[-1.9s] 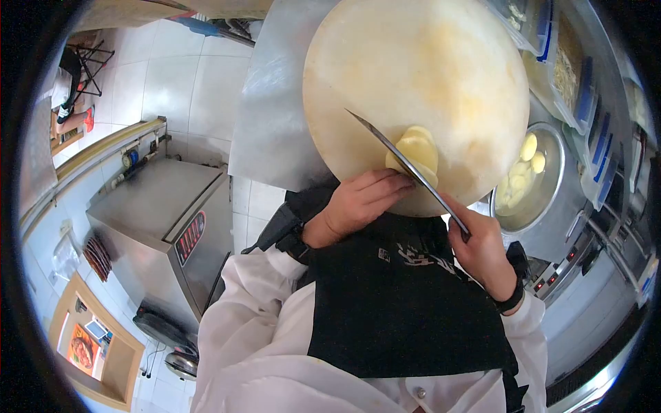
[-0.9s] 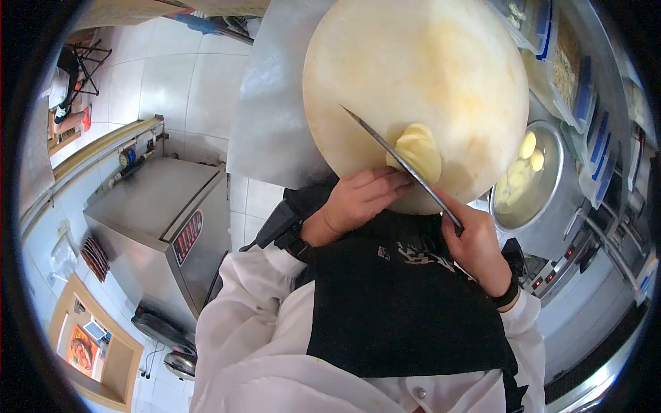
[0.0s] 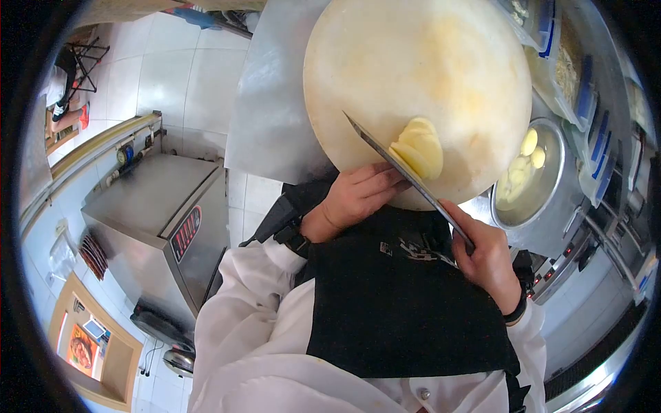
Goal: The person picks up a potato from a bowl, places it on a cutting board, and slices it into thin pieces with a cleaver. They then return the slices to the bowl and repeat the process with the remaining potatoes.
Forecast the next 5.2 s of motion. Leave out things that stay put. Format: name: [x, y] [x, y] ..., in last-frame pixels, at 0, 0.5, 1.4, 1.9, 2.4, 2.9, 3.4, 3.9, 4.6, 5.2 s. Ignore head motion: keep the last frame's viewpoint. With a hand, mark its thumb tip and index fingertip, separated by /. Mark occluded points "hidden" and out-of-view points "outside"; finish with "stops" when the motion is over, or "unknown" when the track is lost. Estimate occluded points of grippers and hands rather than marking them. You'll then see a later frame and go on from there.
cleaver with wooden handle: [401, 167] [400, 170] [401, 171] [404, 147] [399, 161] [410, 153] [409, 162] [412, 169] [426, 227] [489, 63]
left hand: [386, 191]/[403, 184] [386, 190]/[404, 183] [384, 191]/[402, 183] [386, 189]/[404, 183] [386, 190]/[402, 184] [388, 189]/[405, 181] [388, 189]/[405, 182] [388, 188]/[402, 184] [445, 226]/[447, 194] [380, 161]/[381, 138]
right hand: [455, 244]/[445, 201] [456, 244]/[446, 203] [454, 244]/[444, 204] [442, 220]/[434, 185] [449, 236]/[439, 197] [447, 226]/[441, 192] [451, 237]/[443, 201] [457, 241]/[456, 208] [488, 264]/[479, 259] [524, 142]/[534, 127]

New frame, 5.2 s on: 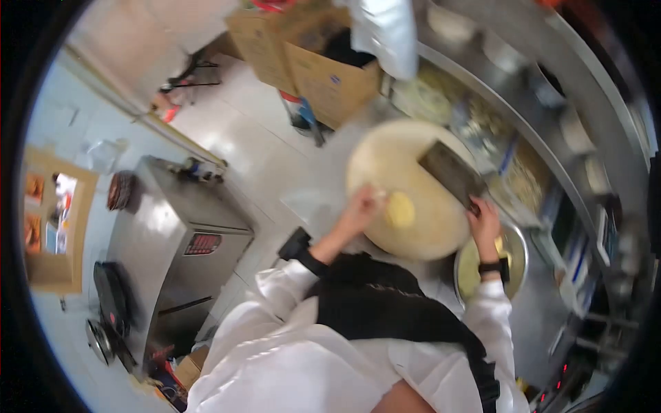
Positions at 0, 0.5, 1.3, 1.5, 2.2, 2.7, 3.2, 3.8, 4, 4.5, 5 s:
pile of potato slices: [399, 210] [395, 209] [474, 254] hidden hidden hidden hidden hidden hidden hidden hidden
left hand: [376, 201]/[379, 191] [364, 222]/[364, 211] [450, 250]/[452, 239] [469, 279]/[477, 259] [358, 165]/[344, 161] [372, 140]/[373, 141] [369, 144]/[371, 145] [370, 144]/[371, 144] [371, 144]/[372, 145] [370, 144]/[371, 145] [359, 151]/[360, 155]
right hand: [470, 213]/[473, 199] [390, 225]/[402, 197] [469, 257]/[482, 250] [482, 273]/[497, 270] [410, 226]/[414, 215] [407, 223]/[414, 210] [408, 205]/[417, 196] [499, 260]/[511, 258] [476, 240]/[485, 235] [472, 218]/[476, 213] [465, 228]/[470, 224]

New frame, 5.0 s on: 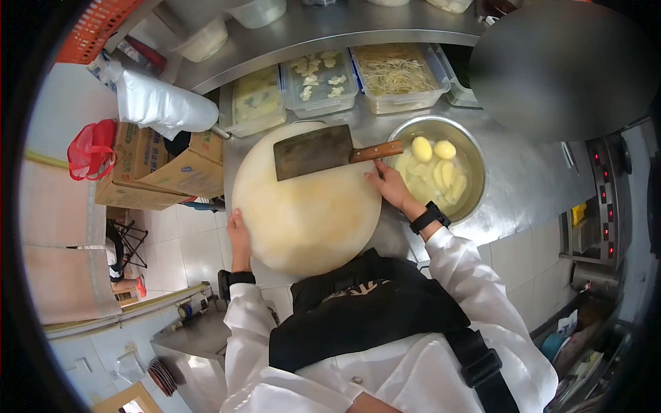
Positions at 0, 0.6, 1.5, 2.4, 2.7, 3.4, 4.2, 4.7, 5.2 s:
cleaver with wooden handle: [322, 152] [322, 152] [322, 152] [322, 152] [322, 152] [322, 152] [334, 145] [368, 143] [336, 219]
peeled potato: [444, 150] [438, 163] [278, 219] [251, 215] [251, 215] [257, 211] [260, 244] [274, 246] [274, 241]
peeled potato: [421, 149] [421, 149] [416, 149] [454, 133] [377, 171] [307, 181] [306, 167] stops
left hand: [237, 210]/[244, 208] [286, 229]/[283, 215] [301, 225]/[292, 207] [264, 255]/[253, 238] [261, 253]/[249, 237] [280, 214]/[266, 195] [289, 241]/[272, 219] [301, 255]/[286, 229] [303, 249]/[296, 237]
right hand: [368, 174]/[374, 162] [440, 166]/[437, 153] [414, 148]/[412, 139] [445, 131]/[448, 125] [370, 175]/[363, 159] [311, 190]/[305, 167] [359, 171]/[347, 150] [384, 182]/[381, 163] [373, 244]/[363, 230]

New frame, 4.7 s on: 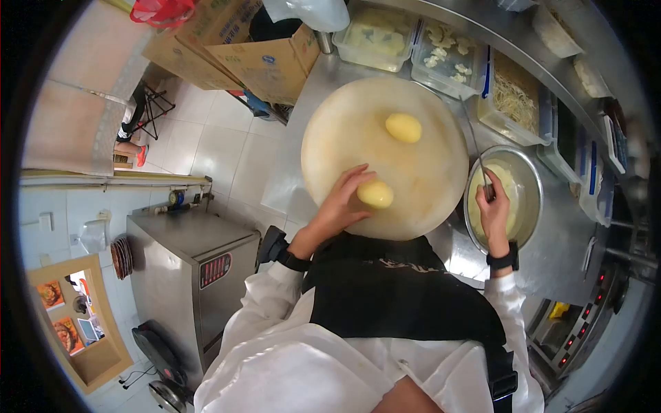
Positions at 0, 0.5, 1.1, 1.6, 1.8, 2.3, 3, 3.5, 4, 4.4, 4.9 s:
cleaver with wooden handle: [475, 145] [415, 194] [407, 195] [406, 218] [412, 220] [411, 222] [407, 215] [409, 217] [407, 217] [406, 220] [419, 196]
peeled potato: [375, 193] [377, 189] [377, 183] [375, 175] [377, 176] stops
left hand: [371, 211]/[377, 179] [378, 206]/[382, 192] [378, 204]/[382, 196] [374, 203]/[377, 197] [373, 205]/[376, 201] [375, 206]/[379, 199] [374, 206]/[377, 200] [373, 207]/[378, 199] [372, 204]/[377, 199] [373, 206]/[377, 199] [379, 196]/[389, 188]
right hand: [478, 189]/[485, 171] [447, 239]/[446, 221] [441, 241]/[433, 213] [454, 259]/[440, 216] [462, 260]/[445, 215] [463, 257]/[446, 214] [457, 253]/[441, 209] [462, 255]/[444, 211] [461, 253]/[443, 212] [460, 256]/[442, 214] [443, 242]/[438, 221]

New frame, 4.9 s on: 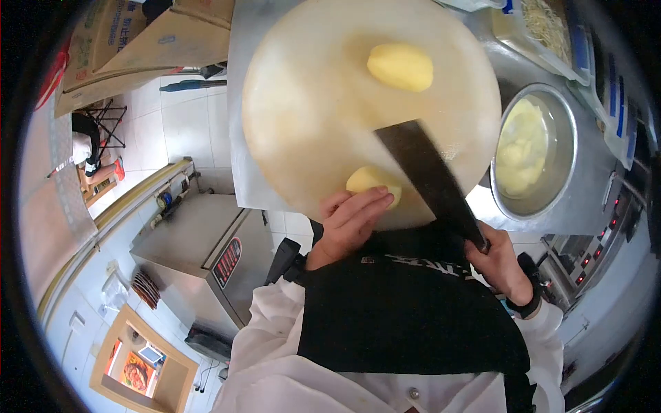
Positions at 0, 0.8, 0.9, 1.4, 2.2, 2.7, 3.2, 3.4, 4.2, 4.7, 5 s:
cleaver with wooden handle: [432, 176] [486, 224] [492, 222] [555, 210] [485, 193] [409, 185] [399, 188] [397, 175] [393, 185] [387, 179] [389, 191]
peeled potato: [374, 186] [412, 168] [416, 170] [421, 171] [403, 206] [378, 182] [390, 172] [376, 178] [386, 171] [371, 184] [389, 174]
left hand: [376, 204]/[389, 200] [401, 177]/[410, 148] [404, 189]/[415, 166] [497, 160]/[513, 136] [407, 222]/[416, 200] [388, 213]/[399, 202] [386, 211]/[397, 201] [388, 208]/[402, 193] [386, 212]/[399, 196] [387, 212]/[398, 195] [387, 216]/[395, 202]
right hand: [468, 247]/[461, 218] [502, 275]/[516, 252] [506, 271]/[520, 250] [538, 259]/[552, 243] [507, 253]/[507, 228] [469, 240]/[464, 205] [468, 243]/[454, 198] [463, 225]/[448, 187] [469, 237]/[449, 197] [463, 230]/[442, 193] [469, 240]/[452, 202]

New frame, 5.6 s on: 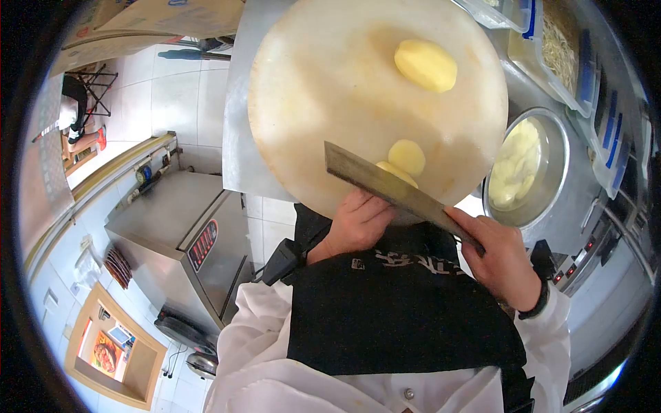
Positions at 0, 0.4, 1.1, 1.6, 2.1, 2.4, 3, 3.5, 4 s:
cleaver with wooden handle: [393, 189] [393, 194] [386, 175] [525, 214] [455, 204] [435, 200] [426, 228] [432, 225] [414, 197]
peeled potato: [393, 173] [393, 174] [398, 187] [402, 198] [392, 190] [391, 177] [385, 176] [390, 175] [396, 168]
left hand: [385, 216]/[398, 200] [385, 219]/[395, 205] [387, 213]/[401, 201] [392, 211]/[427, 196] [392, 195]/[382, 169] [397, 201]/[409, 193] [369, 220]/[372, 203] [376, 222]/[382, 205] [378, 219]/[389, 208]
right hand: [462, 246]/[449, 208] [467, 251]/[454, 215] [448, 230]/[436, 194] [511, 252]/[507, 259] [477, 262]/[478, 244] [474, 259]/[472, 234] [488, 275]/[479, 225] [494, 273]/[484, 219] [477, 245]/[463, 196]

